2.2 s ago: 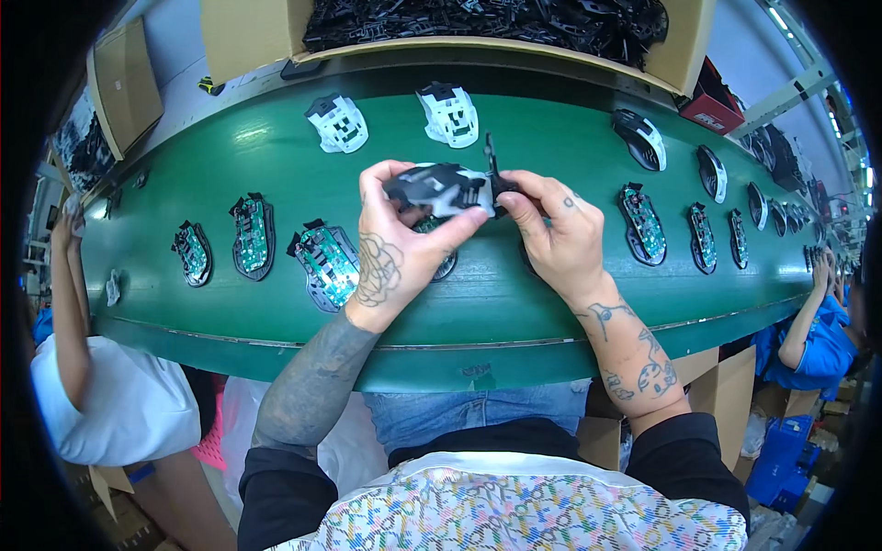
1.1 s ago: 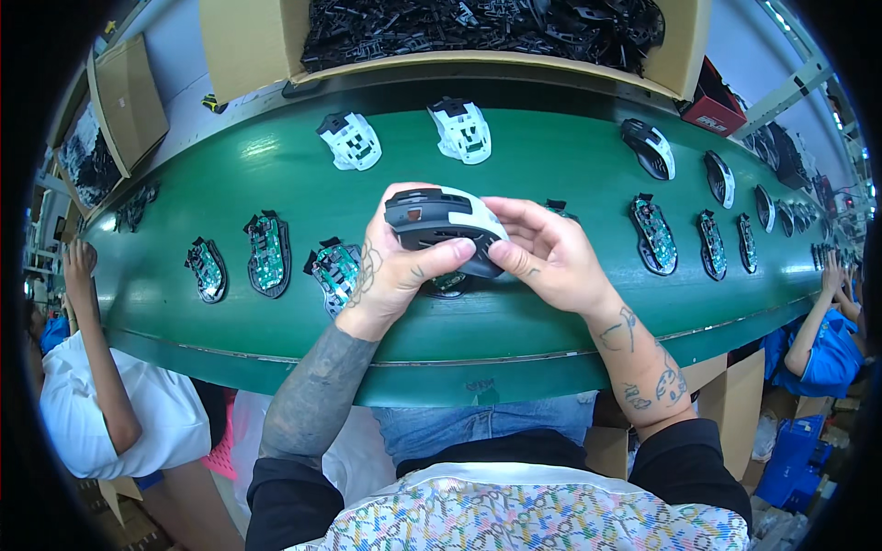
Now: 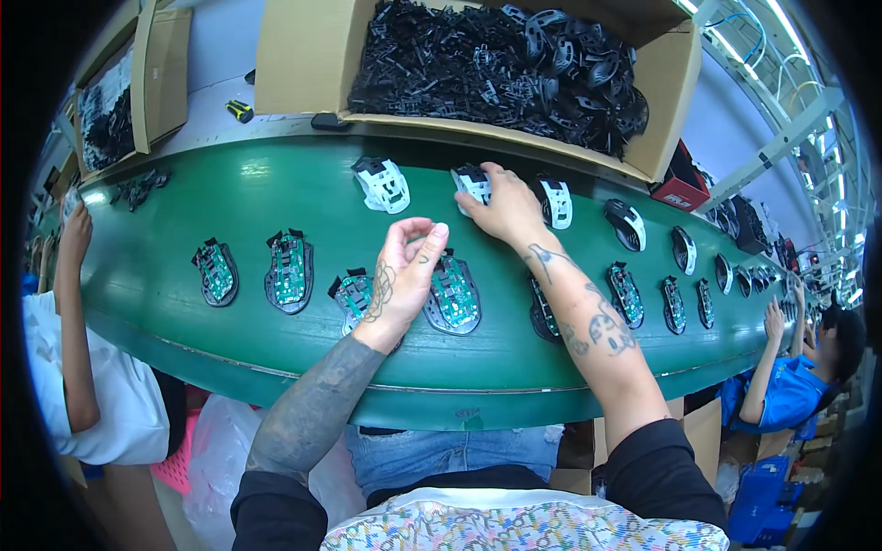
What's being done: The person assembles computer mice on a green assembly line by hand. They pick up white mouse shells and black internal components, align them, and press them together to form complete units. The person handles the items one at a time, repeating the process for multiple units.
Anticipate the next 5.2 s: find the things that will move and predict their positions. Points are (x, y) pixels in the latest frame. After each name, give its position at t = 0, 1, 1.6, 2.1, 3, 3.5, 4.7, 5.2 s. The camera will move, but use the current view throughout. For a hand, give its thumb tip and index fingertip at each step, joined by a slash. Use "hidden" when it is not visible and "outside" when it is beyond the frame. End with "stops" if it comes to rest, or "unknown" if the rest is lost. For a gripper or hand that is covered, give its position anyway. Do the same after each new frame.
white mouse shell: (473, 186) (425, 231) (456, 261) (467, 271) (436, 255) (420, 246) (401, 265) (365, 246)
black mouse side panel: hidden hidden hidden hidden (581, 100) (499, 202) (450, 266) (398, 264)
small black button piece: hidden (550, 119) (488, 268) (481, 263) (422, 241) (427, 235) hidden hidden
left hand: (438, 228)/(433, 222) (427, 226)/(418, 206) (457, 257)/(442, 223) (471, 289)/(453, 231) (409, 246)/(411, 217) (418, 240)/(405, 219) (442, 287)/(431, 238) (407, 271)/(383, 217)
right hand: (466, 196)/(491, 167) (545, 116)/(555, 117) (489, 277)/(489, 251) (475, 276)/(489, 248) (590, 107)/(602, 102) (536, 201)/(527, 175) (448, 271)/(458, 240) (421, 288)/(427, 245)

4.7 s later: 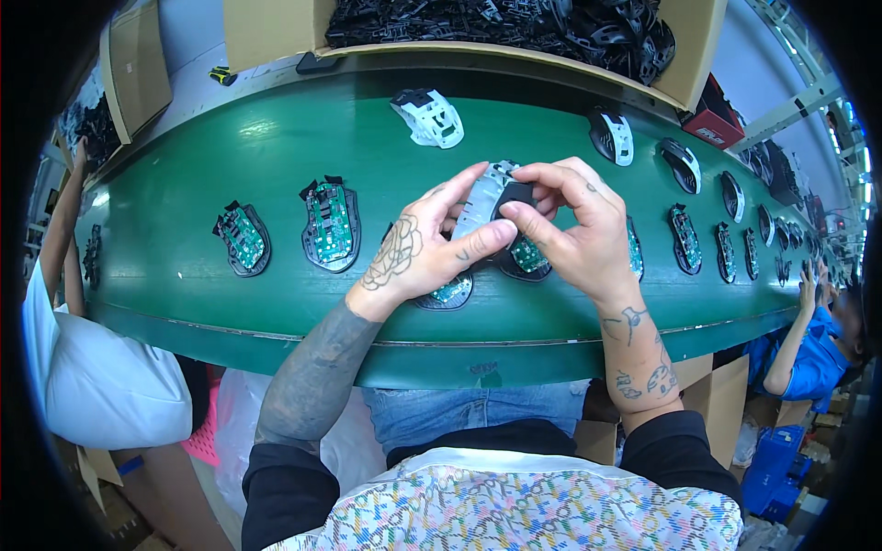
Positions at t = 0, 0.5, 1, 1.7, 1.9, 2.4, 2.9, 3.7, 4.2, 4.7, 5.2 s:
white mouse shell: (487, 204) (451, 183) (480, 150) (552, 117) stops
white mouse shell: (427, 118) (427, 118) (427, 118) (394, 141) (391, 151) (399, 151) (397, 174) (422, 197) (415, 184) (406, 186) (420, 190)
black mouse side panel: (513, 204) (453, 204) (474, 163) hidden hidden hidden hidden hidden hidden hidden hidden
black mouse side panel: hidden hidden hidden hidden hidden hidden hidden hidden hidden (621, 47) (490, 204)
small black button piece: hidden hidden hidden hidden hidden hidden (469, 69) (427, 183) (397, 173) (386, 169) (406, 175)
left hand: (507, 228)/(483, 173) (468, 211)/(429, 152) (414, 154)/(423, 141) (354, 141)/(381, 136) (359, 141)/(392, 132) (378, 159)/(400, 135) (361, 149)/(399, 146) (422, 208)/(420, 153) (400, 193)/(401, 146) (368, 167)/(401, 157) (390, 178)/(398, 150)
right hand: (512, 209)/(522, 174) (484, 230)/(483, 181) (505, 175)/(510, 141) (398, 135)/(395, 123) (386, 121)/(388, 112) (462, 14)/(475, 12) (477, 50)/(464, 44) (426, 191)/(430, 148) (572, 46)/(585, 43) (623, 54)/(635, 53) (503, 189)/(492, 144)

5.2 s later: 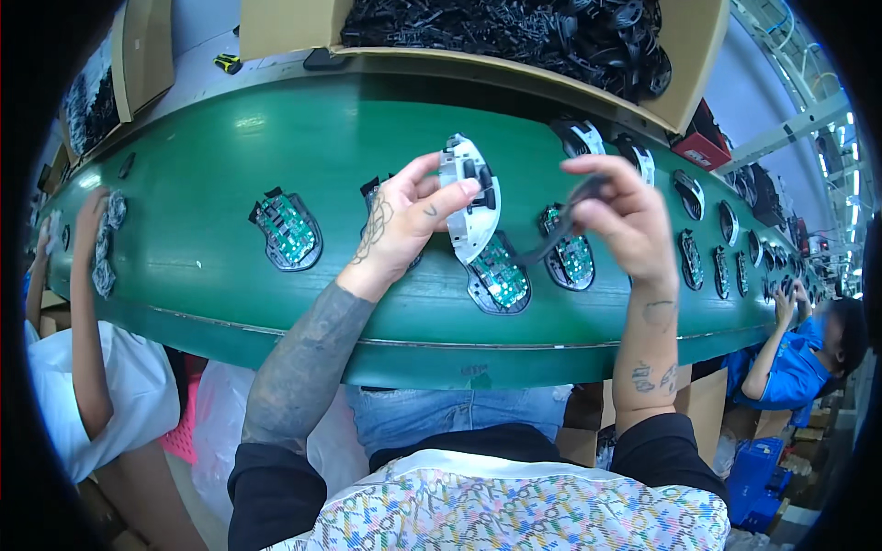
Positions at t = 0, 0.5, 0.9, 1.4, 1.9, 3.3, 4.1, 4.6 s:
white mouse shell: (637, 156) (637, 156) (637, 156) (637, 156) (637, 156) (599, 145) (455, 114) (455, 114)
white mouse shell: (580, 138) (580, 138) (580, 138) (580, 138) (580, 138) (574, 139) (392, 119) (392, 119)
white mouse shell: (470, 198) (485, 218) (478, 223) (419, 190) (459, 134) (342, 123) stops
white mouse shell with black side: (688, 194) (688, 194) (688, 194) (688, 194) (688, 194) (632, 161) (506, 130) (506, 130)
black mouse side panel: (562, 220) (512, 225) (496, 227) (441, 208) (477, 148) hidden hidden hidden
left hand: (471, 186)/(464, 159) (498, 214)/(485, 173) (493, 238)/(486, 173) (453, 216)/(432, 158) (375, 134)/(373, 114) (569, 163)/(568, 119) (359, 115)/(364, 80) (301, 125)/(287, 105)
right hand: (575, 208)/(568, 170) (514, 218)/(520, 174) (494, 221)/(512, 176) (474, 243)/(472, 195) (482, 179)/(534, 126) (632, 141)/(650, 149) (718, 198)/(719, 197) (731, 176)/(740, 172)

